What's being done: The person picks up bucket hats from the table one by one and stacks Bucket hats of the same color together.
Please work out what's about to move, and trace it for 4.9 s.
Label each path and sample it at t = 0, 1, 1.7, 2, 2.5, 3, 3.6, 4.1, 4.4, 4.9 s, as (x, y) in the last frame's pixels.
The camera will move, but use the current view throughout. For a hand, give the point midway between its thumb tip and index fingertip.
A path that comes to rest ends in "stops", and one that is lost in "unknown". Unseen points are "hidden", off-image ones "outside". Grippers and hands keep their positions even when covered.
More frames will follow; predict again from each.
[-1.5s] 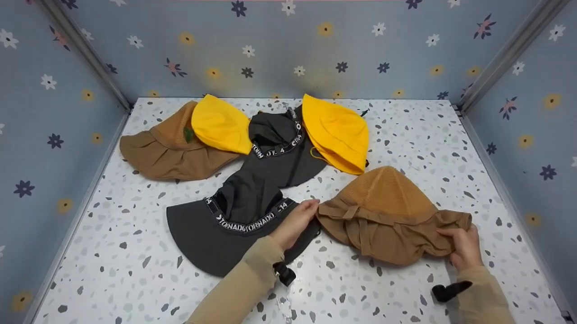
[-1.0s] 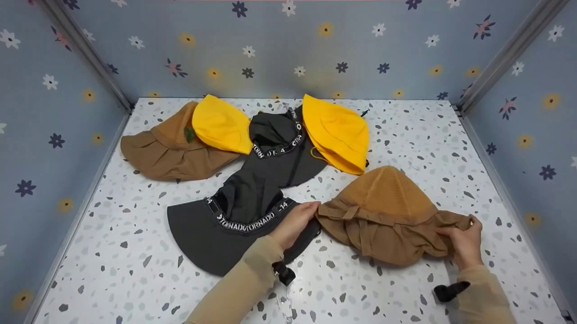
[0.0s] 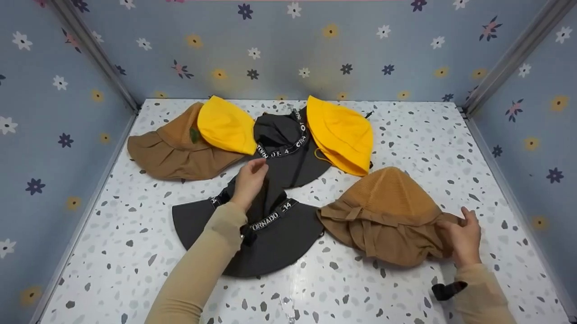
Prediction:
black bucket hat with lettered band: (287, 149) (287, 149) (286, 148) (284, 144) (284, 142) (284, 140) (280, 140) (278, 143) (280, 149) (281, 155)
left hand: (260, 158) (245, 163) (246, 150) (243, 138) (250, 140) (245, 140) (246, 141) (238, 147) (239, 155) (238, 158)
right hand: (445, 210) (414, 199) (404, 199) (404, 199) (397, 195) (379, 190) (358, 181) (330, 171) (324, 164) (316, 160)

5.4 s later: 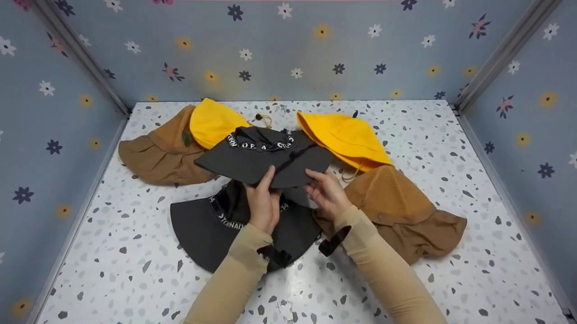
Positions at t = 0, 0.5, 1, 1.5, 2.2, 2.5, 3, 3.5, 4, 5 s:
black bucket hat with lettered band: (266, 157) (259, 159) (258, 162) (273, 164) (285, 169) (286, 170) (280, 175) (272, 186) (263, 196) (246, 222)
left hand: (255, 158) (250, 165) (245, 168) (247, 172) (242, 172) (228, 168) (210, 168) (196, 170) (185, 180) (159, 205)
right hand: (301, 163) (296, 167) (306, 163) (328, 162) (342, 162) (343, 164) (335, 170) (330, 173) (329, 171) (305, 197)

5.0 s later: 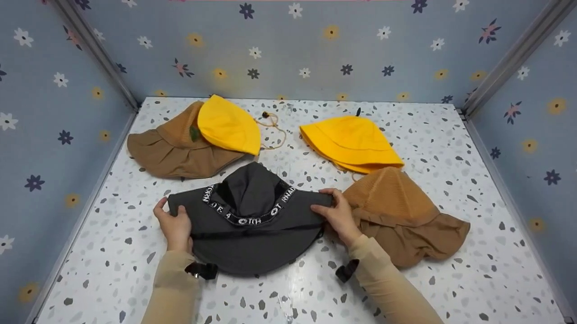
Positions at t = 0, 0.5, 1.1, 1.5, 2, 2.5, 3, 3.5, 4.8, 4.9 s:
left hand: (165, 198) (224, 192) (252, 198) (251, 198) unknown

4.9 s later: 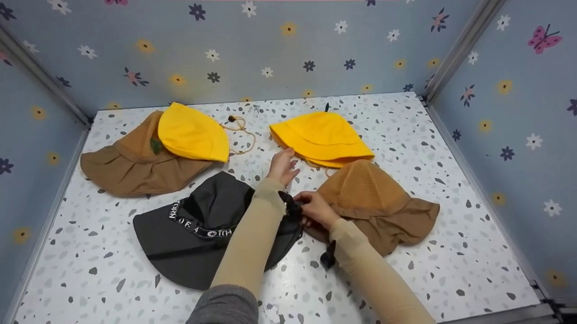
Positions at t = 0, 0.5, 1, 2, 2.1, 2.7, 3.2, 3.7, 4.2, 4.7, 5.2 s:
yellow bucket hat: (322, 139) (320, 140) (318, 140) (307, 143) (306, 143) (303, 144) (298, 145) (290, 143) (286, 144) (288, 150) (288, 153)
left hand: (288, 145) (286, 145) (286, 144) (277, 145) (276, 146) (273, 152) (261, 149) (240, 148) (235, 149) (233, 152) (232, 155)
right hand: (286, 202) (286, 203) (285, 194) (308, 157) (308, 157) (307, 154) (309, 153) (300, 156) (304, 152) (318, 150) (317, 154)

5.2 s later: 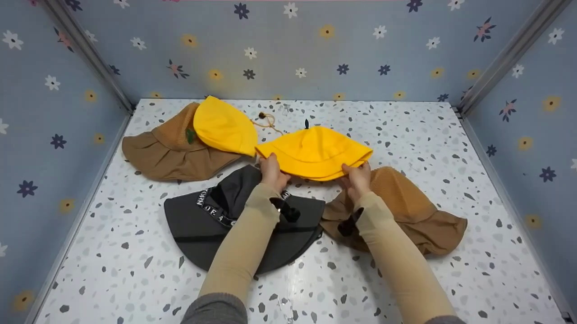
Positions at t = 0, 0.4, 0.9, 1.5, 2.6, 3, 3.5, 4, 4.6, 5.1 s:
yellow bucket hat: (225, 126) (225, 126) (225, 126) (225, 126) (225, 125) (225, 126) (226, 129) (228, 130) (234, 130) (255, 116)
left hand: (261, 150) (261, 145) (253, 143) (237, 141) (228, 137) (229, 138) (227, 144) (228, 143) (227, 142) (239, 131)
right hand: (343, 157) (345, 162) (344, 162) (346, 159) (326, 155) (322, 157) (315, 160) (315, 161) (311, 159) (308, 155)

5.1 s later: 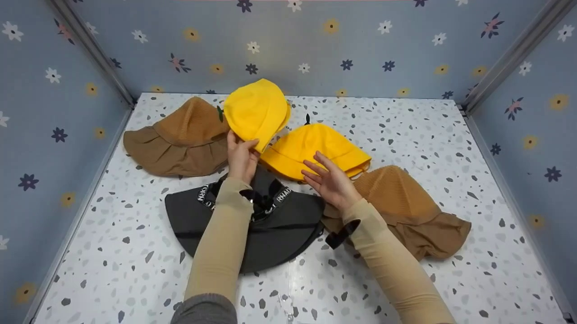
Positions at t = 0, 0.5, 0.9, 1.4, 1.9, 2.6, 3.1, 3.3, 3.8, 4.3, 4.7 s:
yellow bucket hat: (257, 112) (293, 125) (307, 137) (314, 142) (322, 142) (324, 138) (321, 140) (321, 140) (319, 143) (321, 147) (322, 148)
left hand: (241, 127) (266, 133) (276, 139) (280, 142) (278, 142) (286, 134) (285, 135) (283, 135) (281, 135) (283, 139) (277, 147)
right hand: (310, 151) (314, 149) (320, 145) (325, 150) (326, 154) (322, 156) (326, 158) (332, 152) (347, 141) (347, 150) (349, 152)

